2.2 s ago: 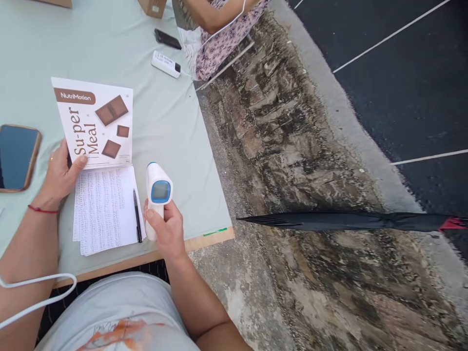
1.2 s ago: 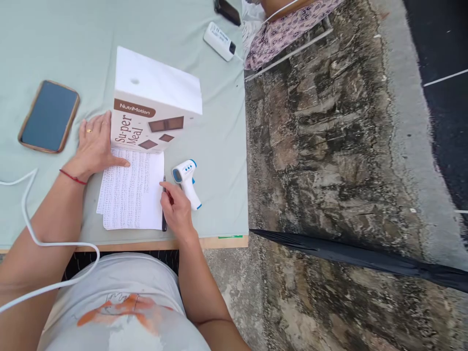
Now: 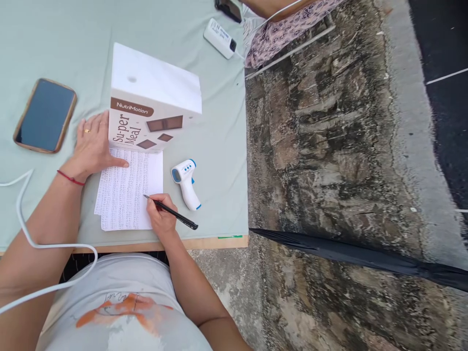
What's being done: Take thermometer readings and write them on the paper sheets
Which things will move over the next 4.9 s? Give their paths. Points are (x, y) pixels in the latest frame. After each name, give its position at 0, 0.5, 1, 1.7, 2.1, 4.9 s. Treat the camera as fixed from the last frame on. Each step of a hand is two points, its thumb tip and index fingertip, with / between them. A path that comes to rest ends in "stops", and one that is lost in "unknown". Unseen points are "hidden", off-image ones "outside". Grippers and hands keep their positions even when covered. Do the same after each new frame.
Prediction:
white Super Meal box: (153, 100) (153, 100) (153, 100) (153, 100) (153, 100) (138, 96)
white and blue infrared thermometer: (186, 182) (186, 182) (186, 182) (186, 182) (186, 182) (147, 148)
black pen: (172, 212) (170, 211) (171, 211) (174, 210) (172, 210) (156, 213)
left hand: (135, 166)/(112, 109) (135, 166)/(112, 109) (135, 166)/(113, 109) (134, 165)/(112, 110) (133, 165)/(113, 111) (112, 126)/(115, 115)
right hand: (148, 199)/(147, 200) (148, 199)/(147, 201) (149, 199)/(148, 201) (150, 199)/(150, 201) (150, 199)/(150, 201) (136, 151)/(133, 154)

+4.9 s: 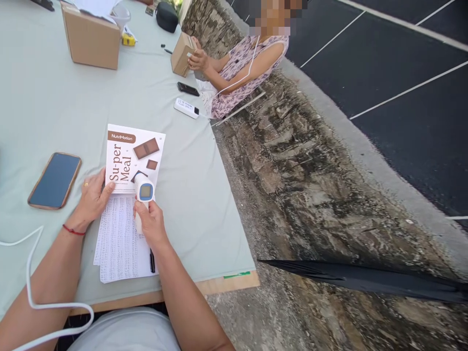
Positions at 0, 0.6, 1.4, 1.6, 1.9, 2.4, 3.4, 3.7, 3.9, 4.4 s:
white Super Meal box: (134, 158) (128, 158) (123, 153) (124, 153) (122, 151) (124, 153) (136, 164) (139, 161) (140, 161) (143, 159)
white and blue infrared thermometer: (143, 197) (140, 193) (135, 189) (136, 190) (137, 191) (153, 208) (182, 215) stops
black pen: (152, 259) (152, 259) (152, 259) (152, 259) (152, 259) (152, 259) (158, 246) (182, 261) (174, 260) (173, 260)
left hand: (114, 181)/(117, 170) (111, 179)/(114, 169) (103, 174)/(105, 165) (103, 174)/(105, 164) (104, 173)/(103, 164) (105, 173)/(103, 164) (116, 188)/(113, 169) (120, 189)/(114, 168) (127, 190)/(116, 169) (130, 190)/(116, 166)
right hand: (134, 200)/(132, 201) (131, 198)/(131, 202) (124, 191)/(123, 195) (124, 193)/(124, 198) (126, 193)/(128, 202) (146, 211)/(148, 213) (158, 225)/(150, 215) (159, 232)/(153, 224) (152, 234)/(145, 234) (148, 237)/(147, 236)

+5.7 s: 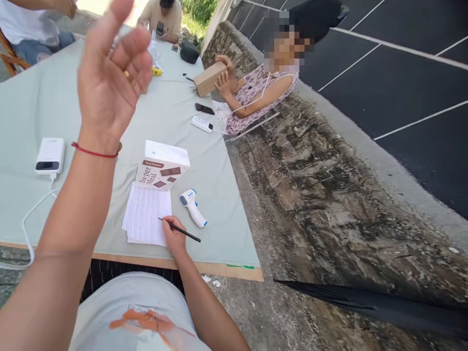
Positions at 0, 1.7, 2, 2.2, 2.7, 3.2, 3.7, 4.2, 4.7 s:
smartphone in a brown case: (107, 166) (107, 166) (107, 166) (107, 166) (108, 168) (110, 156) stops
large white power bank: (50, 156) hidden hidden (85, 149) stops

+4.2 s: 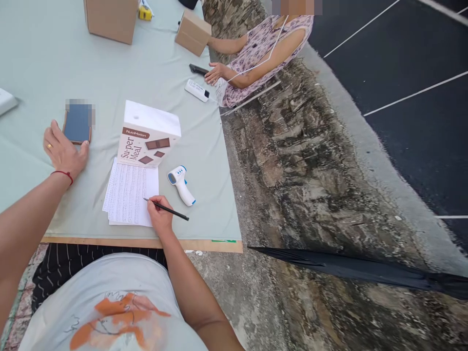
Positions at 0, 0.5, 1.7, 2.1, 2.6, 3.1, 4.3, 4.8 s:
black pen: (167, 209) (164, 208) (164, 209) (164, 209) (165, 209) (166, 208) (162, 204) (159, 198)
left hand: (87, 144)/(57, 124) (118, 180)/(102, 168) (118, 182)/(103, 168) (118, 181)/(104, 168) (118, 182)/(104, 168) (118, 182)/(103, 168) (119, 182)/(111, 157) (118, 183)/(115, 160)
right hand: (148, 201)/(148, 202) (147, 202)/(147, 203) (148, 201)/(148, 204) (147, 201)/(148, 204) (149, 201)/(149, 204) (149, 201)/(149, 203) (153, 194)/(155, 188) (148, 189)/(153, 182)

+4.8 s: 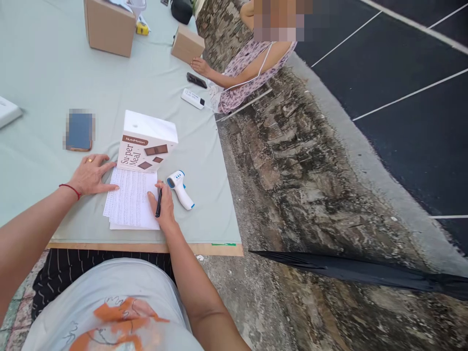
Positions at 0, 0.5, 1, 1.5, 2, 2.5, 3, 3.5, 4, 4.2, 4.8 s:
white Super Meal box: (146, 141) (141, 137) (137, 133) (137, 139) (137, 138) (139, 140) (129, 138) (133, 139) stops
white and blue infrared thermometer: (181, 189) (181, 189) (181, 189) (181, 189) (181, 189) (177, 184) (158, 178) (141, 171) (142, 170) (141, 171) (144, 177)
black pen: (159, 202) (157, 185) (155, 171) (161, 178) (141, 199) (128, 205) stops

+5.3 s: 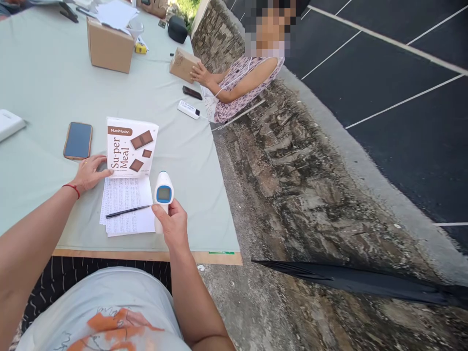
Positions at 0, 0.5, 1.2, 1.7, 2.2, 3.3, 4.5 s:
white Super Meal box: (131, 147) (134, 154) (138, 156) stops
white and blue infrared thermometer: (163, 195) (177, 198) (179, 203) stops
black pen: (128, 211) (128, 211) (152, 193) (159, 215) stops
left hand: (113, 170)/(113, 163) (114, 176)/(114, 162) (122, 191)/(115, 163) stops
right hand: (151, 203)/(155, 199) (173, 203)/(180, 198) (154, 208)/(153, 209) (145, 210)/(144, 212) stops

